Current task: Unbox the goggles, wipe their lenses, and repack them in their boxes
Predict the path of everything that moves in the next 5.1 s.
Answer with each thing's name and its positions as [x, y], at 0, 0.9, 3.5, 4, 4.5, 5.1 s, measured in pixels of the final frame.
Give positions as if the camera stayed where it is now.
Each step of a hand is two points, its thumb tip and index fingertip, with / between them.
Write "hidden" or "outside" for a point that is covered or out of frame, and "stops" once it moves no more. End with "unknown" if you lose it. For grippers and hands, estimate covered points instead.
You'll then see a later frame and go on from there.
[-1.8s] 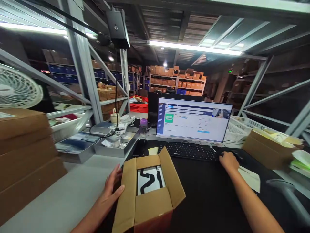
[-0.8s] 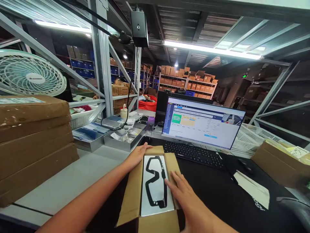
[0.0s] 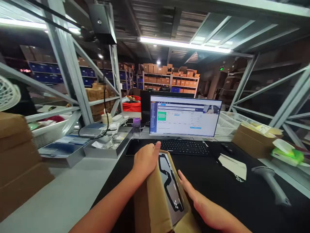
brown cardboard shipping box: [162, 194] [173, 160] hidden hidden [36, 194] [36, 194]
printed goggles box sleeve: [170, 188] hidden [173, 176] stops
flat purple pouch: hidden hidden [171, 139] [160, 152] [156, 165] [143, 171]
left hand: [159, 142]/[156, 154] [165, 155]/[160, 140] unknown
right hand: [188, 199]/[177, 173] [199, 183]/[190, 152] [186, 119]/[188, 122] [166, 131]/[170, 136] [152, 141]/[157, 142] [157, 164]/[156, 160]

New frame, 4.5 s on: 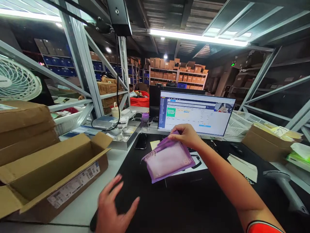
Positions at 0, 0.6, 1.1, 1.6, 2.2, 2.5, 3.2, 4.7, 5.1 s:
printed goggles box sleeve: [190, 172] [190, 172] [190, 172] [180, 170] [184, 153] [185, 155] [185, 169] [174, 165] [165, 169]
flat purple pouch: [169, 159] [155, 164] [164, 178] [142, 170] [139, 171] stops
left hand: [132, 191]/[123, 182] [137, 168]/[139, 168] [136, 185]/[144, 176] [139, 171]/[137, 179] [168, 181]/[153, 151] unknown
right hand: [167, 136]/[170, 137] [171, 159]/[168, 155] [179, 162]/[172, 161] [187, 174]/[178, 152] [198, 166]/[192, 132] [198, 173]/[192, 137] [199, 169]/[201, 176] [222, 162]/[228, 170] [222, 167]/[225, 174]

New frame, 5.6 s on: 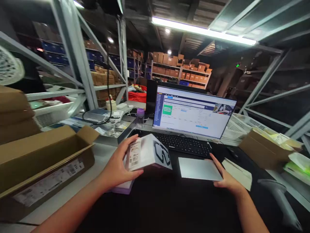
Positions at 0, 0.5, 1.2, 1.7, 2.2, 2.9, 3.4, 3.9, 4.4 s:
printed goggles box sleeve: [149, 155] [152, 152] [155, 151] stops
silver inner box tray: [200, 172] [200, 183] [194, 204] [189, 195] [189, 197] [204, 174] [196, 161] [198, 161] [195, 163]
black zippered goggles case: hidden hidden hidden [194, 170] [194, 170] [216, 158] [229, 167] [241, 192] [228, 183]
small white printed card: hidden hidden hidden [201, 162] [201, 162] [219, 150] [239, 157] [237, 175] [236, 163]
left hand: [141, 167]/[137, 139] [149, 149]/[150, 124] [167, 207]/[174, 170] [162, 219]/[164, 229] [165, 223]/[164, 231] [183, 187]/[183, 189] [180, 175]/[178, 177] [181, 176]/[177, 177] [176, 176]/[176, 179]
right hand: [217, 184]/[212, 155] [214, 195]/[222, 167] outside [229, 214]/[228, 216] [207, 182]/[204, 163] [219, 168]/[226, 155] [242, 177]/[242, 166] [240, 190]/[237, 183] [235, 164]/[233, 166]

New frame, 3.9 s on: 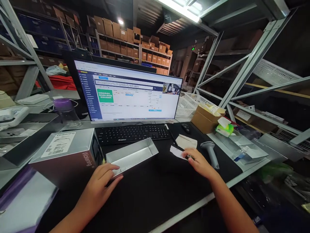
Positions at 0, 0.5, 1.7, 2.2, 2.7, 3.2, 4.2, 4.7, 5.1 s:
silver inner box tray: [132, 156] [130, 160] [132, 152] [143, 147] [140, 145] stops
black zippered goggles case: [183, 165] [174, 161] [174, 158] [192, 157] [128, 160] [133, 167] [150, 179] [126, 170] [133, 194]
small white printed card: [178, 153] [178, 143] [146, 148] stops
grey cloth drawstring bag: hidden hidden hidden hidden hidden hidden hidden [131, 158] [135, 183]
left hand: [120, 176]/[116, 180] [114, 180]/[113, 183] [121, 167]/[120, 168] [130, 163]/[132, 161] [137, 177]/[136, 154] [134, 188]/[128, 159] [151, 188]/[139, 159] [129, 175]/[130, 164] [141, 208]/[145, 188]
right hand: [182, 164]/[181, 158] [179, 142]/[179, 143] [185, 165]/[182, 145] [192, 166]/[195, 144] [128, 200]/[130, 176] [167, 176]/[164, 167] [156, 146]/[160, 159] [151, 178]/[142, 170] [146, 184]/[144, 169]

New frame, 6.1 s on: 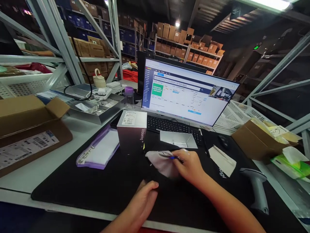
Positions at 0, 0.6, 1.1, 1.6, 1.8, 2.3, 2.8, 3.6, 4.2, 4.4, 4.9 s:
black zippered goggles case: [156, 172] [159, 167] [166, 167] [170, 173] [172, 173] [170, 172] [174, 166] [173, 170] stops
grey cloth drawstring bag: [164, 163] [206, 145] [204, 167] [201, 165] [196, 163] [207, 163] [202, 169] [163, 149] [160, 151] [161, 150] [154, 144]
left hand: [161, 181]/[152, 181] [163, 186]/[158, 180] [151, 171]/[160, 168] [155, 183]/[164, 186] [158, 180]/[167, 181] [157, 178]/[168, 176] [172, 176]/[176, 163] [161, 153]/[162, 141] [158, 152]/[154, 150] [164, 160]/[155, 145] [152, 148]/[143, 130]
right hand: [174, 158]/[169, 157] [210, 139]/[208, 140] [207, 152]/[203, 154] [195, 149]/[197, 150] [193, 150]/[191, 155] [179, 171]/[171, 165] [213, 165]/[212, 166] [178, 148]/[172, 148] [170, 148]/[169, 149] [180, 142]/[177, 145] [178, 151]/[176, 159]

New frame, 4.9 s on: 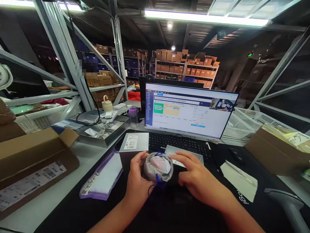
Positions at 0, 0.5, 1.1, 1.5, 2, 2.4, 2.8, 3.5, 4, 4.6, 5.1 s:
grey cloth drawstring bag: [158, 168] [164, 172] [164, 172] [167, 182] [164, 180] [171, 178] [175, 160] [177, 177] [173, 175] [168, 176] [168, 176]
goggles with tinted lenses: [160, 165] [166, 169] [166, 168] [170, 178] [165, 177] [178, 173] [199, 157] [234, 160] [205, 142] [191, 129] [204, 126]
left hand: [156, 173]/[146, 154] [163, 177]/[153, 160] [164, 174]/[157, 163] [166, 182]/[158, 170] [165, 184]/[152, 173] [174, 199]/[162, 166] [156, 162]/[159, 154] [163, 171]/[156, 169] [176, 166]/[170, 141] [177, 132]/[175, 140] [174, 139]/[177, 134]
right hand: [184, 175]/[182, 186] [182, 171]/[175, 172] [180, 173]/[178, 174] [177, 177]/[175, 178] [188, 176]/[183, 175] [186, 175]/[181, 177] [196, 161]/[192, 163] [246, 155]/[241, 155] [225, 145]/[222, 144] [213, 142]/[207, 147] [204, 154]/[205, 158]

